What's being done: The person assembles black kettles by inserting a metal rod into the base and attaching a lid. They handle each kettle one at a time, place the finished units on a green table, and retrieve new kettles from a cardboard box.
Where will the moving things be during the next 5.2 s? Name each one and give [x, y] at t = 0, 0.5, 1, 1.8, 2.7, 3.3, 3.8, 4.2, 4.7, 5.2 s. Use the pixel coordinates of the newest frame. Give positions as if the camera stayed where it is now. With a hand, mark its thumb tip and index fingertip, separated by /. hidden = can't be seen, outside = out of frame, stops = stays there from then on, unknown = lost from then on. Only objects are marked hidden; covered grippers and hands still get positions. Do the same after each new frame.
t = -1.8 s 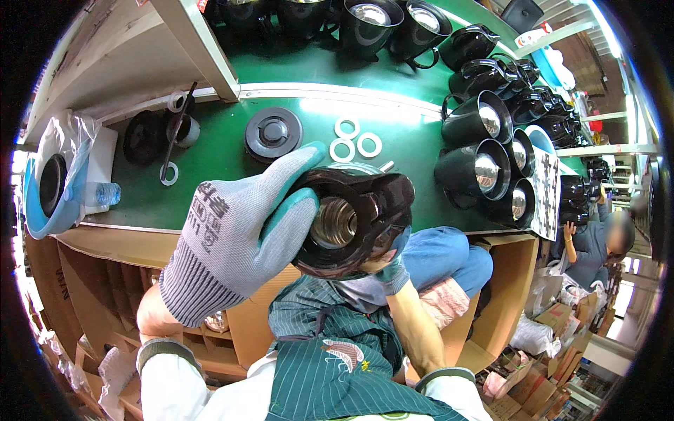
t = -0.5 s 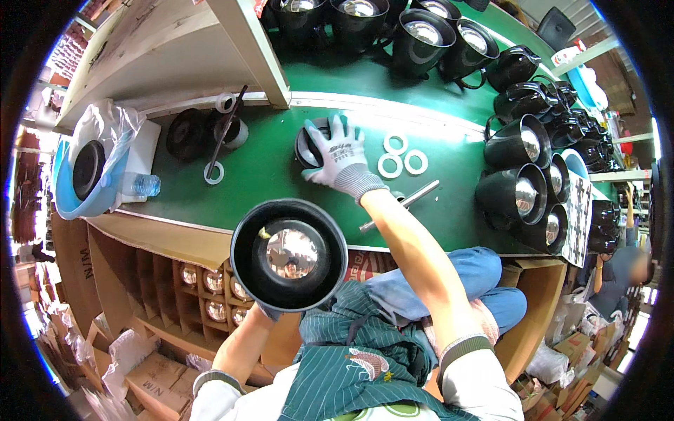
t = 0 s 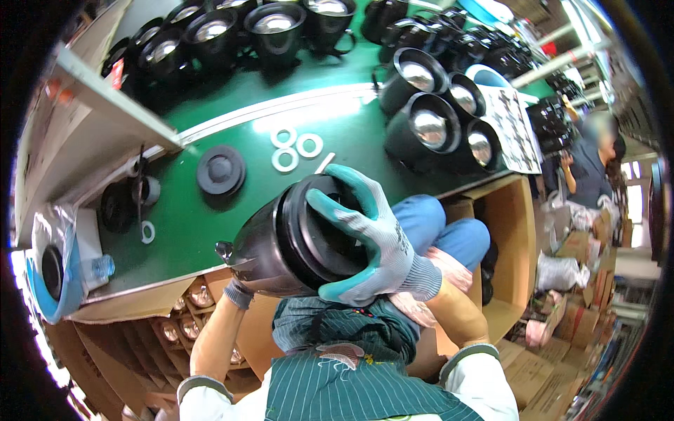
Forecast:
black kettle body: [272, 244] [346, 266] [371, 260] [351, 268] [387, 247] [353, 273] [396, 251] [426, 267] [409, 268] [419, 268]
round black base lid: [329, 229] [481, 309] [520, 313] [493, 327] [487, 270] [479, 318] [469, 270] [482, 264] [465, 264] [474, 272]
left hand: [275, 242]/[294, 225] [348, 270]/[371, 250] [368, 230]/[389, 232] [357, 262]/[374, 252] [347, 221]/[349, 204] [365, 276]/[383, 253] [354, 218]/[362, 196] [377, 239]/[386, 211] [354, 235]/[374, 219] [370, 235]/[380, 207]
right hand: [327, 298]/[318, 198] [414, 348]/[442, 279] [441, 353]/[495, 278] [422, 367]/[461, 338] [481, 268]/[476, 229] [425, 356]/[461, 316] [448, 280]/[472, 241] [477, 275]/[475, 226] [455, 284]/[463, 230] [469, 294]/[464, 238]

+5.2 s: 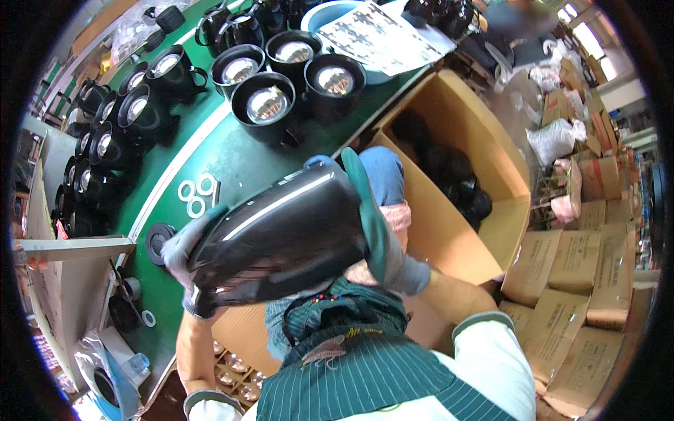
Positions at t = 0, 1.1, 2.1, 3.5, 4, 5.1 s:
black kettle body: [279, 240] [337, 257] [356, 264] [337, 268] [320, 205] [191, 40]
round black base lid: [354, 208] [336, 248] [357, 258] [340, 251] [378, 148] hidden
metal T-handle wrench: [216, 196] [216, 196] [362, 225] [230, 189] stops
left hand: [224, 237]/[217, 212] [228, 221]/[204, 204] [342, 256]/[334, 228] [225, 211]/[229, 208] [275, 285]/[252, 257] [185, 30]/[181, 25]
right hand: [357, 236]/[343, 178] [332, 274]/[321, 207] [363, 194]/[340, 192] [341, 298]/[360, 223] [405, 183]/[375, 156] [319, 175]/[283, 185]

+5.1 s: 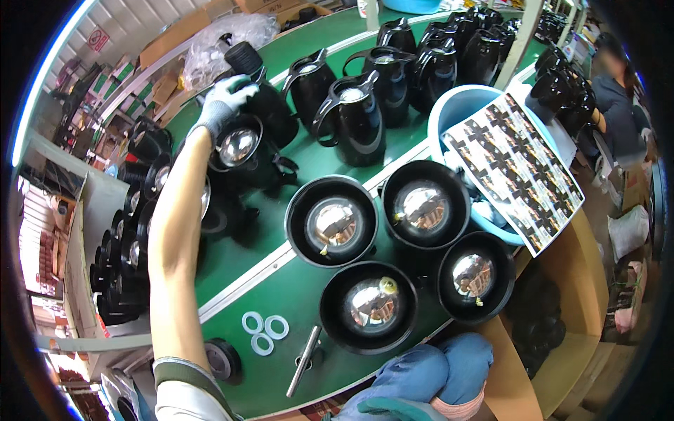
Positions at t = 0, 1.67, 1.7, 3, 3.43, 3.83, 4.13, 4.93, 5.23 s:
black kettle body: [246, 154] outside outside [304, 383] outside outside [312, 420] outside outside
round black base lid: [220, 359] [220, 359] [220, 359] outside outside outside outside outside outside
left hand: [256, 93]/[251, 81] outside/[255, 407] outside/[253, 406] [238, 405]/[262, 390] outside outside outside outside outside/[325, 412]
right hand: outside/[372, 405] outside outside outside/[315, 417] outside outside outside outside/[412, 408] outside

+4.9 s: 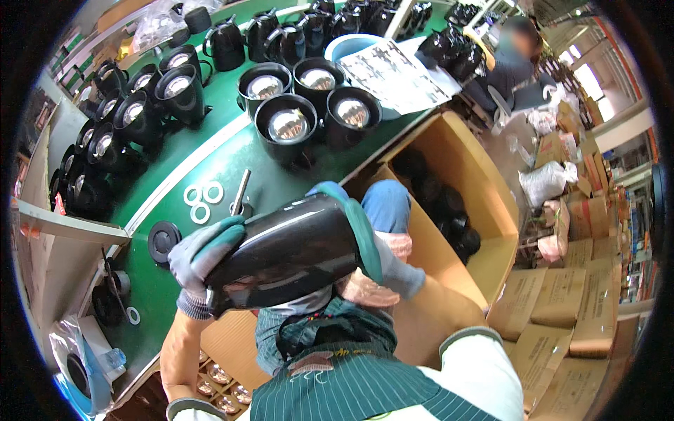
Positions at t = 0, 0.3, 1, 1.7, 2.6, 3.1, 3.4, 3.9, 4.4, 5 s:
black kettle body: [286, 253] [270, 267] [377, 239] [347, 279] [336, 294] [336, 294] [336, 294] [350, 265] [199, 148] [253, 57]
round black base lid: [353, 229] [343, 258] [348, 263] [351, 266] [337, 288] [337, 288] [337, 288] [359, 252] [267, 97] hidden
metal T-handle wrench: [241, 197] [241, 197] [241, 197] [252, 209] [349, 278] [353, 272] [329, 253] [229, 213] [230, 204] [230, 204]
left hand: [235, 257]/[233, 229] [246, 261]/[256, 246] [347, 273]/[342, 202] [248, 233]/[240, 216] [311, 268]/[325, 239] [399, 227]/[397, 231] [317, 199]/[319, 197] [232, 236]/[218, 224] [186, 206]/[148, 175] [238, 65]/[231, 47]
right hand: [343, 225]/[327, 200] [351, 312]/[329, 221] [385, 222]/[383, 199] [371, 289]/[358, 220] [388, 269]/[368, 261] [317, 355]/[330, 340] [347, 344]/[344, 292] [357, 305]/[372, 245] [320, 172]/[290, 162] [318, 225]/[296, 223]

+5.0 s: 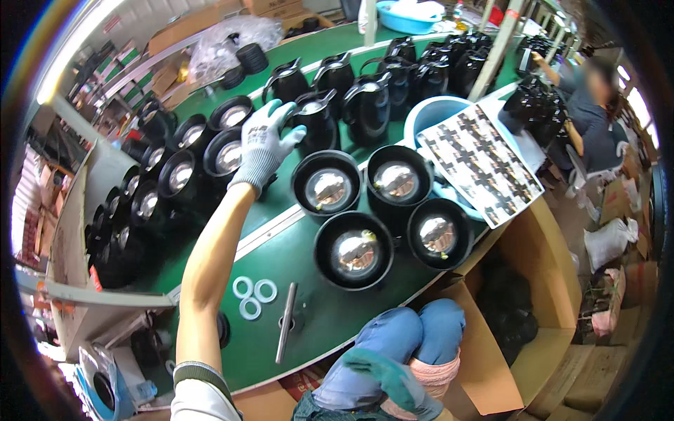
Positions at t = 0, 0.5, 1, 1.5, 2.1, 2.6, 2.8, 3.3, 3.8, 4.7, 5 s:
black kettle body: [229, 158] [231, 205] [240, 395] [229, 386] [243, 382] [271, 384] [300, 396] [352, 410] [352, 400] [365, 419] [416, 394]
round black base lid: [222, 329] [222, 329] [222, 329] [222, 329] [219, 377] [303, 400] [359, 367] [414, 390] [419, 376] outside [469, 363]
left hand: [296, 136]/[286, 110] [218, 245]/[216, 224] [212, 415]/[194, 400] [207, 404]/[206, 389] [267, 398]/[252, 377] [267, 399]/[267, 378] [257, 403]/[246, 386] [299, 413]/[302, 405] [303, 411]/[310, 400] [317, 417]/[321, 405] [352, 403]/[358, 384]
right hand: [377, 375]/[354, 354] [328, 392]/[320, 352] [283, 417]/[260, 388] [210, 362]/[217, 349] [241, 412]/[199, 360] outside/[288, 389] [359, 394]/[356, 357] [412, 420]/[406, 358] [410, 386]/[411, 357] outside/[453, 390] [473, 403]/[471, 345]

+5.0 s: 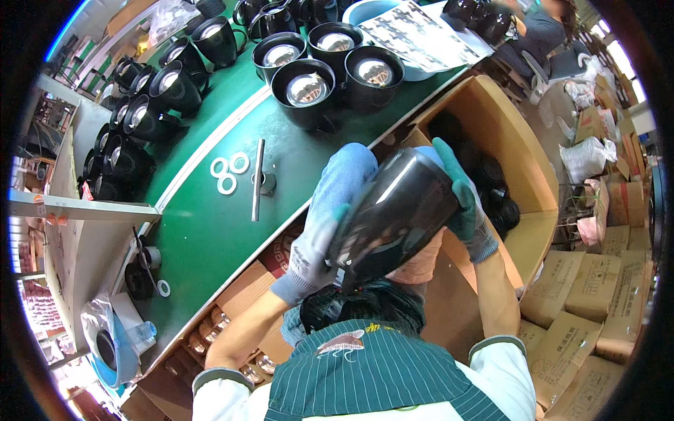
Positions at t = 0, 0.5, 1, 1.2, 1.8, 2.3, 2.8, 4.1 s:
black kettle body: [392, 216] [369, 244] [363, 257] stops
round black base lid: [434, 168] [374, 231] [365, 249] [365, 249] [365, 249] [365, 249] [365, 249] [366, 240]
metal T-handle wrench: [259, 180] [278, 170] [366, 206] [348, 216] [363, 223] [389, 211] [369, 237] [262, 166]
left hand: [331, 246]/[331, 213] [279, 191]/[270, 166] [407, 278]/[398, 208] [443, 289]/[428, 218] [340, 187]/[357, 169] [399, 186]/[396, 179] [337, 226]/[338, 193] [266, 186]/[261, 188]
right hand: [448, 192]/[428, 147] [390, 266]/[389, 175] [357, 162]/[335, 155] [340, 176]/[315, 176] [427, 259]/[407, 267] [424, 299]/[411, 293] [432, 207]/[425, 246] [369, 288]/[376, 227]

